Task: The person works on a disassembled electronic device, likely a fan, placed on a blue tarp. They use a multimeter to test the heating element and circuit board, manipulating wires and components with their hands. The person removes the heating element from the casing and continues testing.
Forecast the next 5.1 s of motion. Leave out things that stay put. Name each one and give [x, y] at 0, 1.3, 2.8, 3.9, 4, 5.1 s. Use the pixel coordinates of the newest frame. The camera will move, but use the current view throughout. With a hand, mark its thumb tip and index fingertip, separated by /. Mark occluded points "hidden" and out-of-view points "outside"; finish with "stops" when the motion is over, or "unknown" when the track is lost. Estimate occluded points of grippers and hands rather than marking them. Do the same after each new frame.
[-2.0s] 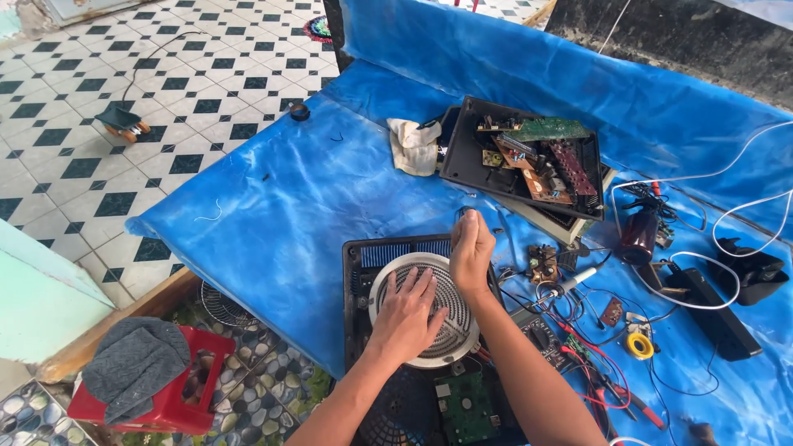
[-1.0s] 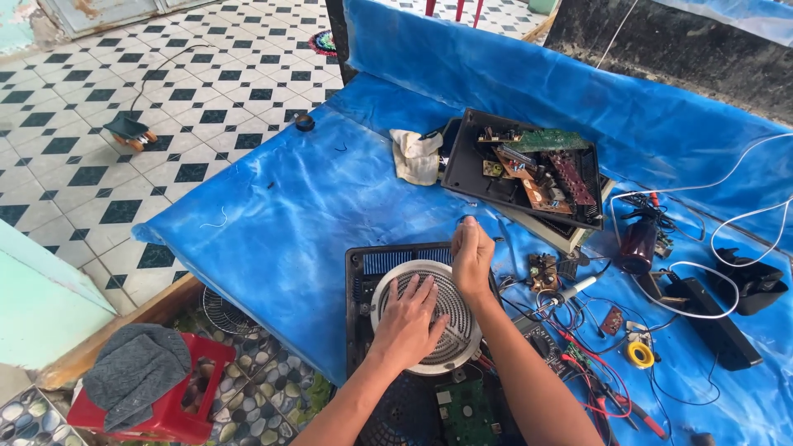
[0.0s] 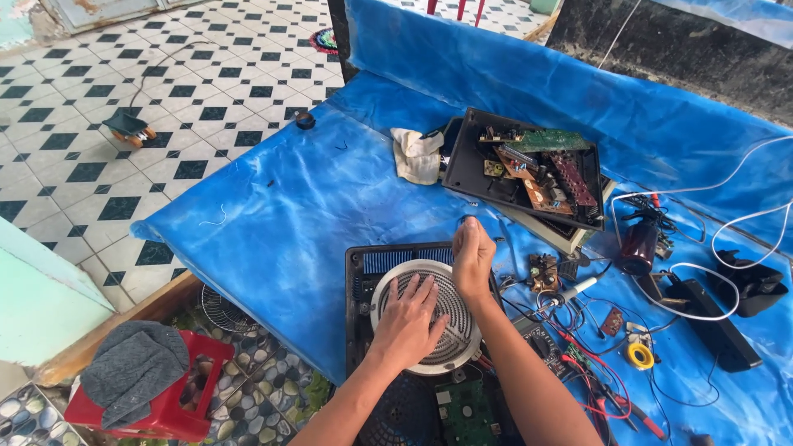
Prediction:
right hand: [472, 222]/[463, 248] [460, 223]/[462, 257] [463, 243]/[470, 239] stops

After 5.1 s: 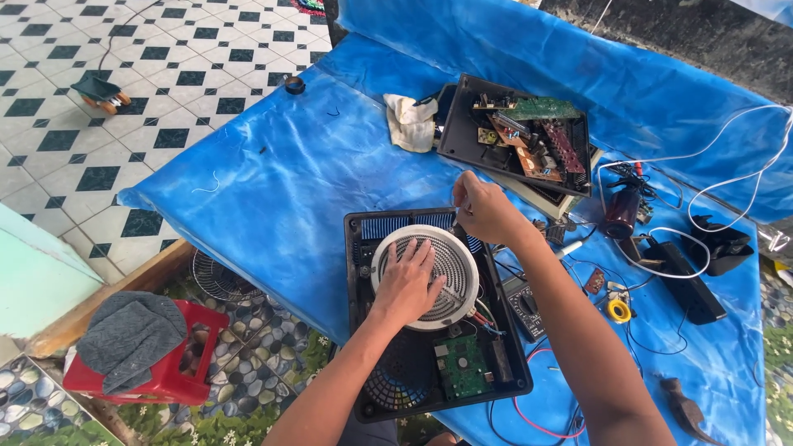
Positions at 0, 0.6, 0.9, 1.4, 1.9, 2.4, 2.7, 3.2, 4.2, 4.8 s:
black cooker casing with round heating element: [432, 308] [432, 308] [432, 308] [432, 308] [432, 308] [432, 308] [432, 308] [432, 308] [393, 285] [387, 266]
screwdriver: [460, 211] [461, 217] [467, 225] [469, 227] [500, 245] [499, 245] [501, 262] [543, 346] [520, 261] hidden
left hand: [445, 277]/[433, 253] [445, 277]/[433, 254] [446, 277]/[433, 253] [447, 276]/[434, 254] [445, 279]/[433, 256] [445, 279]/[433, 255] [441, 275]/[434, 253] [349, 207]/[332, 191] [268, 262]/[275, 260] [329, 339]/[329, 365]
right hand: [463, 211]/[456, 198] [458, 225]/[444, 205] [450, 230]/[442, 226] [452, 233]/[447, 231] [495, 233]/[495, 231] [490, 228]/[491, 224] [474, 259]/[488, 245] [517, 344]/[531, 344] [506, 256]/[512, 251] [429, 175]/[434, 172]

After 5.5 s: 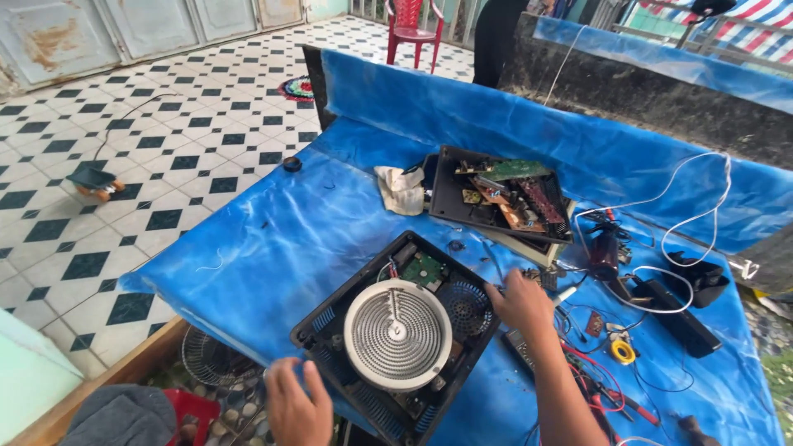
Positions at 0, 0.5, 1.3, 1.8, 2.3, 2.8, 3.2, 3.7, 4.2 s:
screwdriver: hidden [499, 308] [484, 326] [499, 309] [516, 299] [483, 333] [478, 337] stops
left hand: [308, 363]/[296, 360] [316, 331]/[291, 318] [325, 331]/[307, 324] [355, 327]/[340, 305] [430, 327]/[422, 294] [432, 338]/[423, 306] stops
right hand: [485, 285]/[507, 288] [484, 310]/[494, 289] [473, 328]/[478, 320] [485, 307]/[485, 300] [517, 289]/[500, 290] [503, 301]/[486, 307] [495, 305]/[479, 313] [494, 304]/[481, 313] [482, 307]/[471, 323]

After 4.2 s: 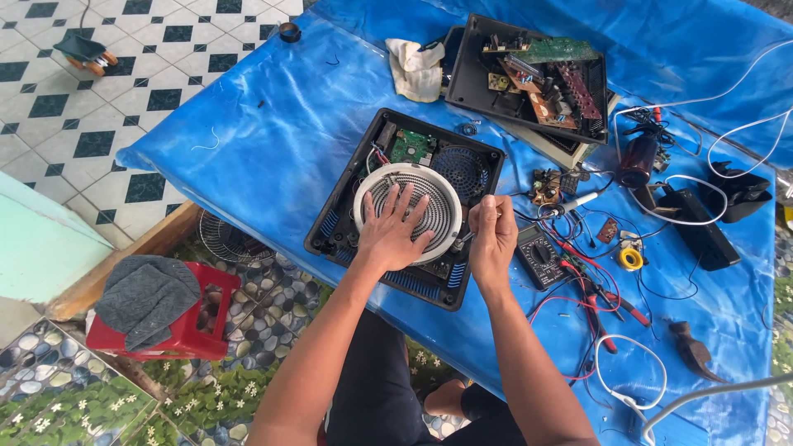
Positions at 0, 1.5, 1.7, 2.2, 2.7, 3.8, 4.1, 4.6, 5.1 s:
screwdriver: [475, 230] [467, 230] [470, 227] [473, 226] [470, 223] [470, 220] [472, 223] [472, 222] [471, 213]
right hand: [490, 198]/[476, 215] [473, 200]/[476, 229] [478, 187]/[477, 218] [471, 209]/[481, 211] [466, 220]/[472, 216] [469, 226]/[476, 213] [470, 233]/[474, 220] [470, 229]/[471, 217] [472, 213]/[473, 213]

